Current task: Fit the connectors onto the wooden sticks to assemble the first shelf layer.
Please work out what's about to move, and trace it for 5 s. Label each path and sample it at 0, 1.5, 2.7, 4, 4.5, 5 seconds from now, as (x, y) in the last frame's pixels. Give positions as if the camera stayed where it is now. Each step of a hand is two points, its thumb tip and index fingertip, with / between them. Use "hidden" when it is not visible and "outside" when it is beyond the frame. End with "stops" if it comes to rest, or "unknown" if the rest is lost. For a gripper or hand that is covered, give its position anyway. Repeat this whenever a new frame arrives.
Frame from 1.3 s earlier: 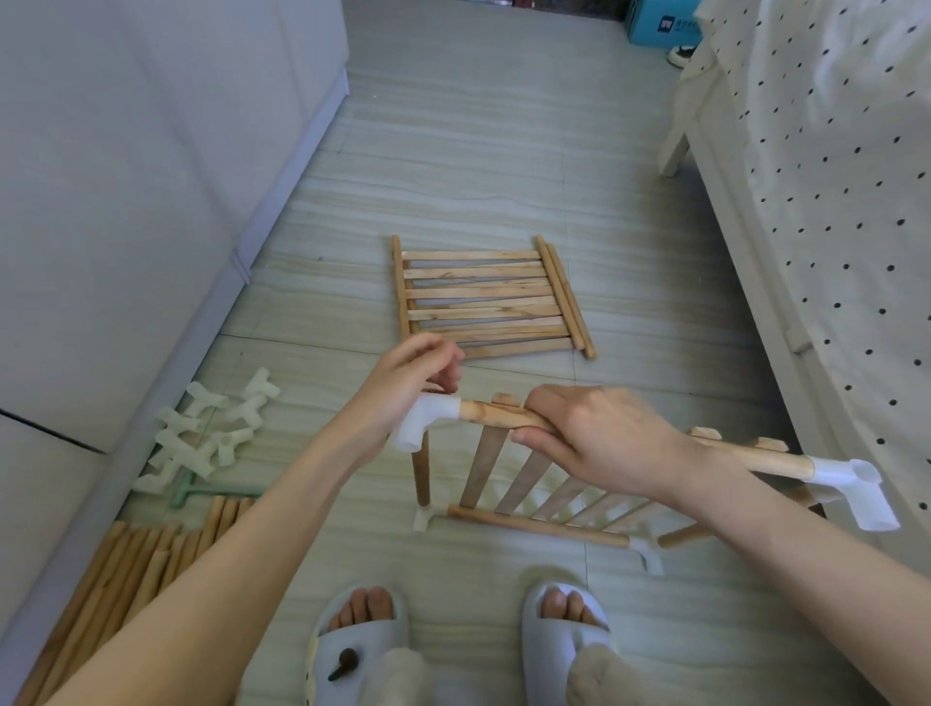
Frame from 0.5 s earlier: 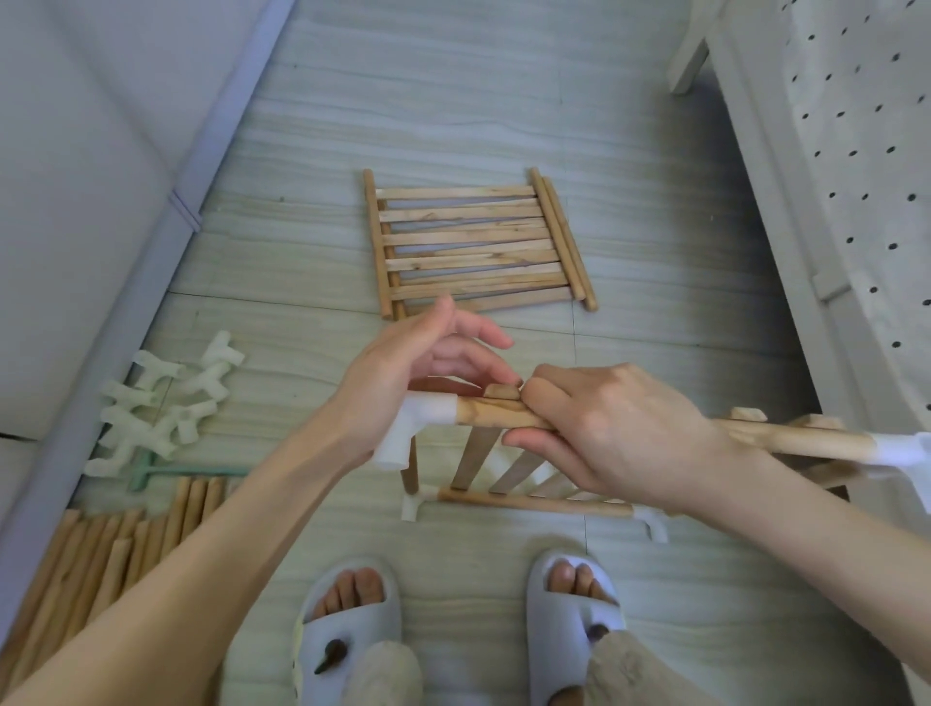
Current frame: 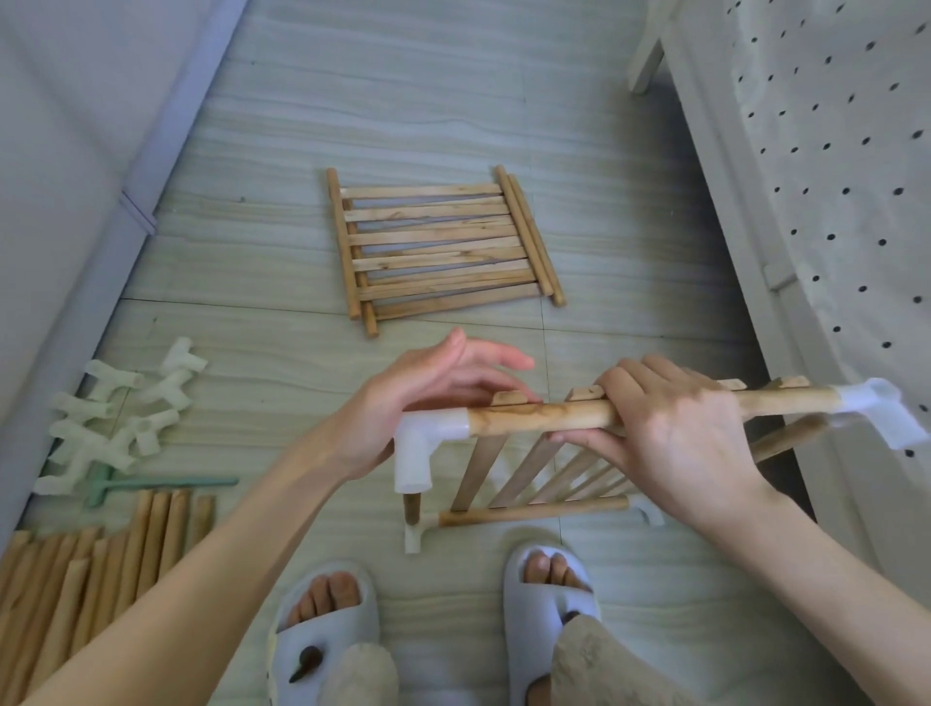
slatted wooden shelf with white corner connectors: (567, 463) (507, 410) (488, 403) (477, 334) (495, 313) (469, 359)
left hand: (463, 330)/(537, 372) (308, 263)/(339, 308) (294, 286)/(324, 329) (281, 277)/(311, 279) (257, 43)/(408, 152) (362, 228)/(434, 264)
right hand: (550, 421)/(618, 412) (674, 261)/(698, 249) (576, 274)/(632, 269) (610, 255)/(615, 257) (513, 167)/(507, 161) (457, 304)/(460, 270)

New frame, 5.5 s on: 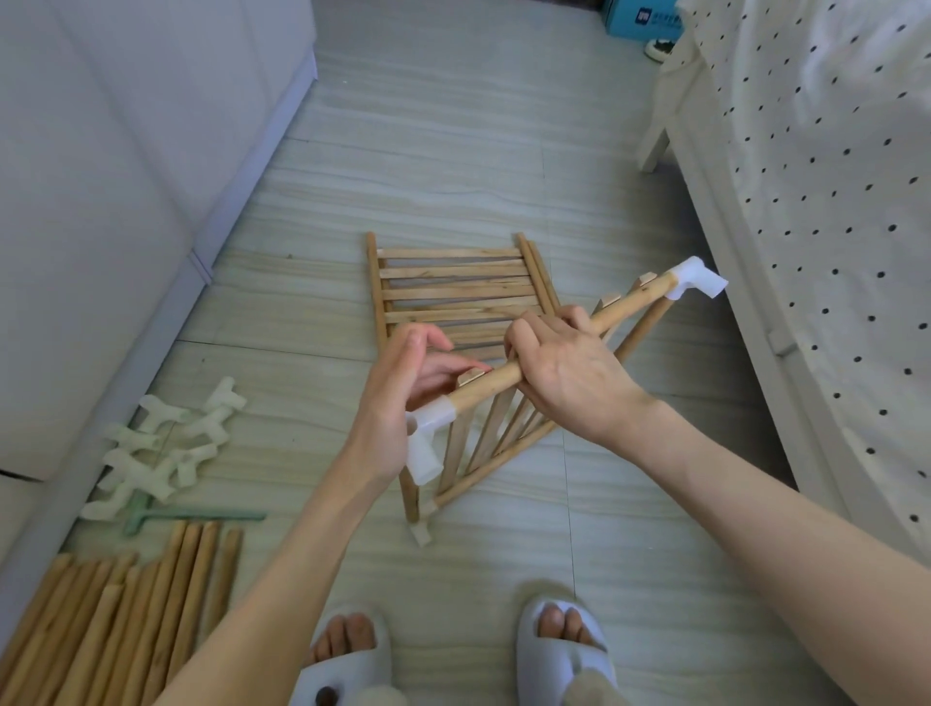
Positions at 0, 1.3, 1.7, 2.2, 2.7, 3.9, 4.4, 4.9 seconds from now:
slatted wooden shelf with white corner connectors: (509, 419) (524, 398) (513, 403) (515, 417) (511, 419) (509, 483) (502, 467) (500, 462)
left hand: (420, 331)/(454, 354) (410, 341)/(421, 368) (400, 338)/(433, 349) (359, 360)/(409, 383) (342, 346)/(369, 389) (414, 460)/(373, 453) (404, 435)/(390, 430) (212, 578)/(208, 543)
right hand: (514, 354)/(529, 352) (573, 301)/(615, 260) (576, 298)/(626, 282) (573, 314)/(617, 301) (577, 311)/(625, 301) (575, 400)/(589, 403) (569, 400)/(584, 395) (333, 507)/(332, 472)

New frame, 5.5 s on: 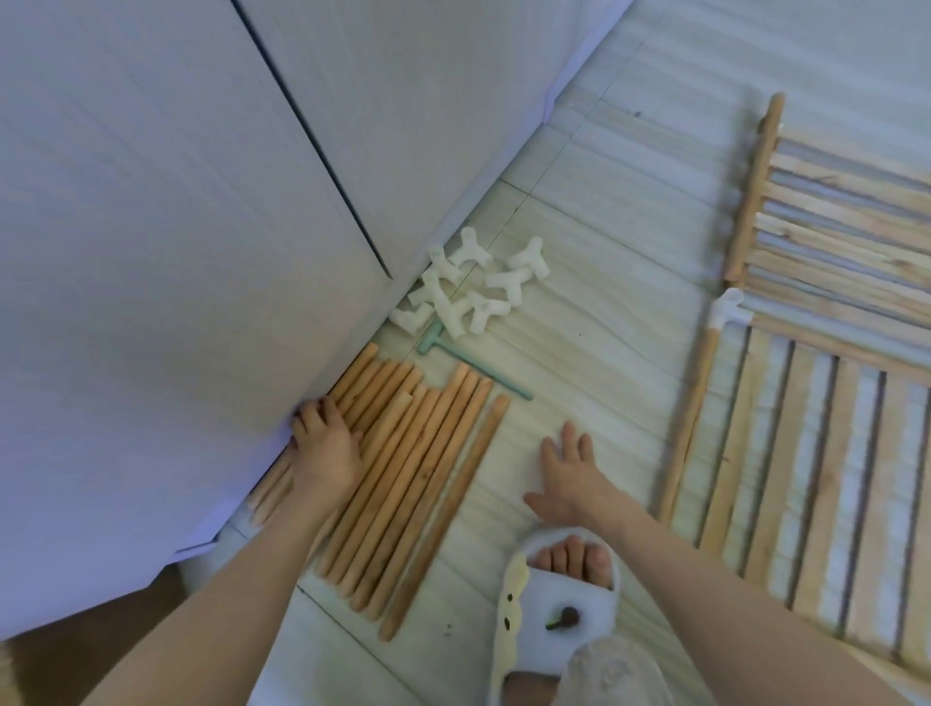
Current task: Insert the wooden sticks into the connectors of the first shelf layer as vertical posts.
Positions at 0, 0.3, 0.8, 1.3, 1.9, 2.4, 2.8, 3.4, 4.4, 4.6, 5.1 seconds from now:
round wooden stick: hidden hidden hidden (693, 341) outside outside outside outside outside outside outside
round wooden stick: hidden hidden hidden (660, 348) (882, 297) (822, 190) (800, 198) (831, 213) (797, 213) (801, 211) (850, 175)
round wooden stick: hidden hidden hidden hidden (823, 292) (771, 203) (751, 210) (780, 209) (756, 216) (757, 214) (808, 184)
round wooden stick: hidden hidden hidden (602, 359) (792, 329) (755, 224) (737, 236) (758, 234) (741, 239) (743, 236) (789, 208)
left hand: (355, 434)/(320, 401) (366, 438)/(328, 395) (372, 414)/(354, 401) (644, 386)/(675, 364) (870, 294)/(895, 274) (828, 207)/(810, 179) (795, 216)/(786, 190) (815, 230)/(809, 211) (788, 232)/(775, 220) (792, 229)/(778, 217) (836, 197)/(828, 186)
right hand: (526, 486)/(548, 430) (525, 494)/(547, 431) (532, 477)/(549, 434) (699, 320)/(677, 324) outside outside outside outside outside outside outside

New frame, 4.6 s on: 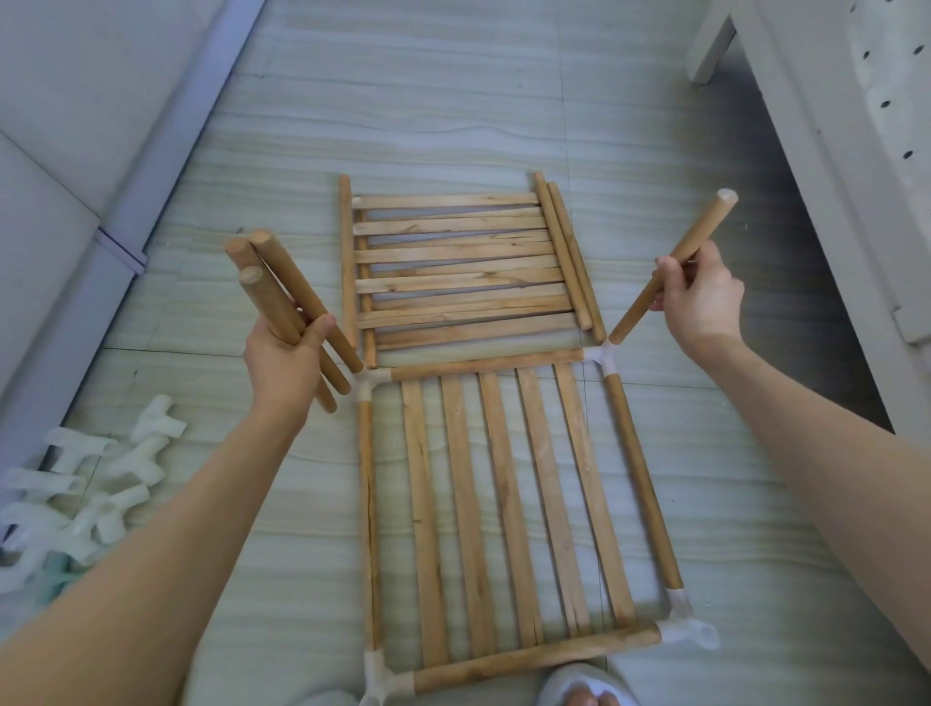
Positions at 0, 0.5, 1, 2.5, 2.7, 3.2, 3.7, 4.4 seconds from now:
round wooden stick: (672, 268) (686, 262) (703, 275) stops
round wooden stick: (308, 301) (335, 255) stops
round wooden stick: (287, 313) (321, 270) (325, 443) outside outside outside outside outside
round wooden stick: (288, 336) (320, 294) (337, 429) (243, 689) (238, 681) (236, 682) (236, 674) (278, 693)
left hand: (325, 313)/(313, 305) (348, 271)/(342, 263) (403, 398)/(419, 363) (305, 612)/(325, 598) (299, 612)/(318, 593) (291, 614)/(306, 588) (282, 611)/(298, 589) (341, 641)/(350, 630)
right hand: (668, 252)/(671, 263) (679, 255)/(677, 257) (437, 501)/(431, 445) (722, 625)/(710, 622) (737, 623)/(725, 629) (727, 636)/(708, 635) (719, 658)/(712, 630) (711, 647)/(704, 625)

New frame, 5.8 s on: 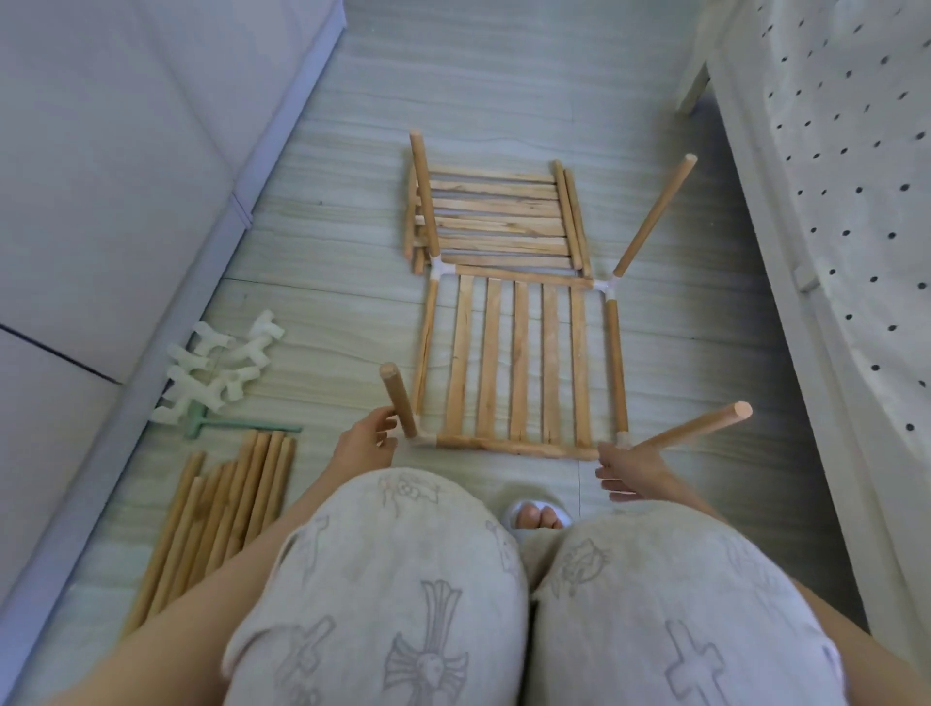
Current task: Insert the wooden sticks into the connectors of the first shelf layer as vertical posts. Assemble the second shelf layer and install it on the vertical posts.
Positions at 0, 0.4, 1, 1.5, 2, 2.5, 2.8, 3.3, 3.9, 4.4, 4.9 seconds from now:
white plastic connector: (252, 349) (252, 349) (260, 348) (291, 313) (323, 329) (384, 334) (390, 358) (382, 337) (389, 349) stops
left hand: (387, 436)/(396, 408) (310, 448)/(320, 432) (267, 356)/(248, 343) (295, 306)/(294, 290) (312, 315)/(310, 288) (371, 318)/(354, 302) (368, 329)/(367, 313) (366, 339)/(365, 316) (367, 353)/(376, 330) (377, 349)/(372, 317) (370, 346)/(387, 324)
right hand: (597, 442)/(600, 459) (461, 363)/(465, 377) (390, 377)/(380, 357) (384, 318)/(391, 319) (393, 360)/(377, 351) (403, 357)/(404, 337) (406, 331)/(404, 338) (397, 339)/(406, 352) (395, 352)/(403, 367) (406, 356)/(411, 353) (404, 355)/(404, 344)

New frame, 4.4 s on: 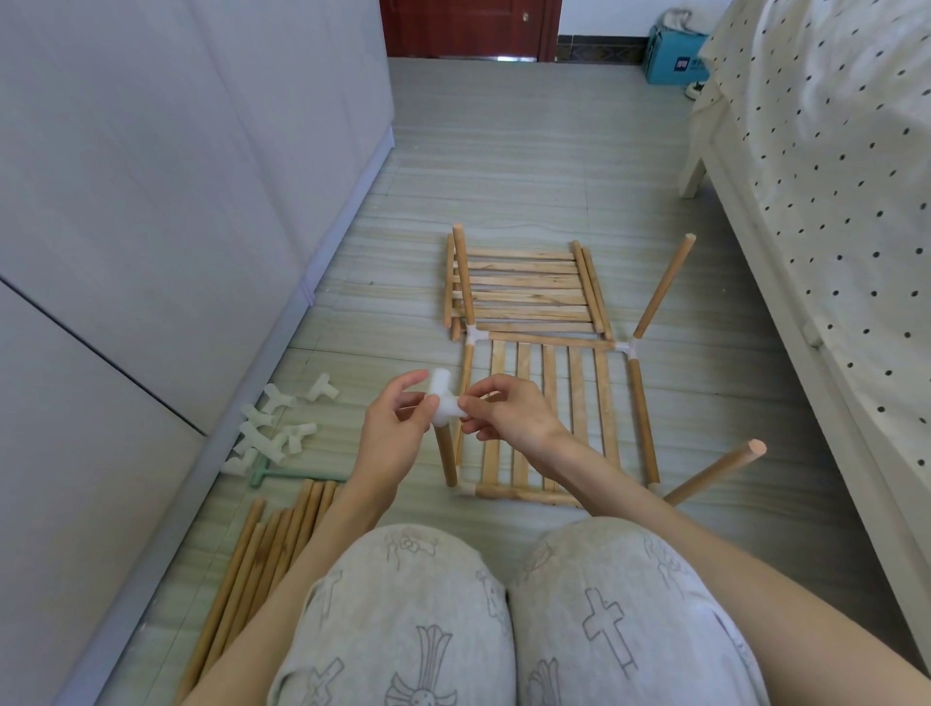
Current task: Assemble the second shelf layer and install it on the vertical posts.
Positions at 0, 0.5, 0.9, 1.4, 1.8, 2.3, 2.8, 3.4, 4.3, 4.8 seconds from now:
round wooden stick: (447, 451) (447, 451) (447, 451) (447, 451) (447, 451) (447, 451) (447, 451) (447, 451) (464, 455) (460, 465)
white plastic connector: (444, 399) (442, 396) (439, 388) (431, 399) (435, 398) (446, 403) (449, 405) (441, 416) (467, 415) (467, 415)
left hand: (434, 395)/(429, 369) (428, 393)/(441, 375) (443, 398)/(435, 353) (426, 403)/(426, 378) (422, 399)/(420, 381) (426, 381)/(443, 380) (434, 388)/(454, 387) (425, 404)/(444, 407) (496, 370)/(482, 387) (485, 376)/(477, 395)
right hand: (458, 400)/(462, 397) (456, 400)/(455, 391) (457, 377)/(459, 368) (451, 387)/(443, 371) (435, 390)/(436, 390) (458, 413)/(454, 396) (463, 416)/(455, 398) (458, 427)/(448, 408) (450, 456)/(462, 466) (463, 478)/(463, 463)

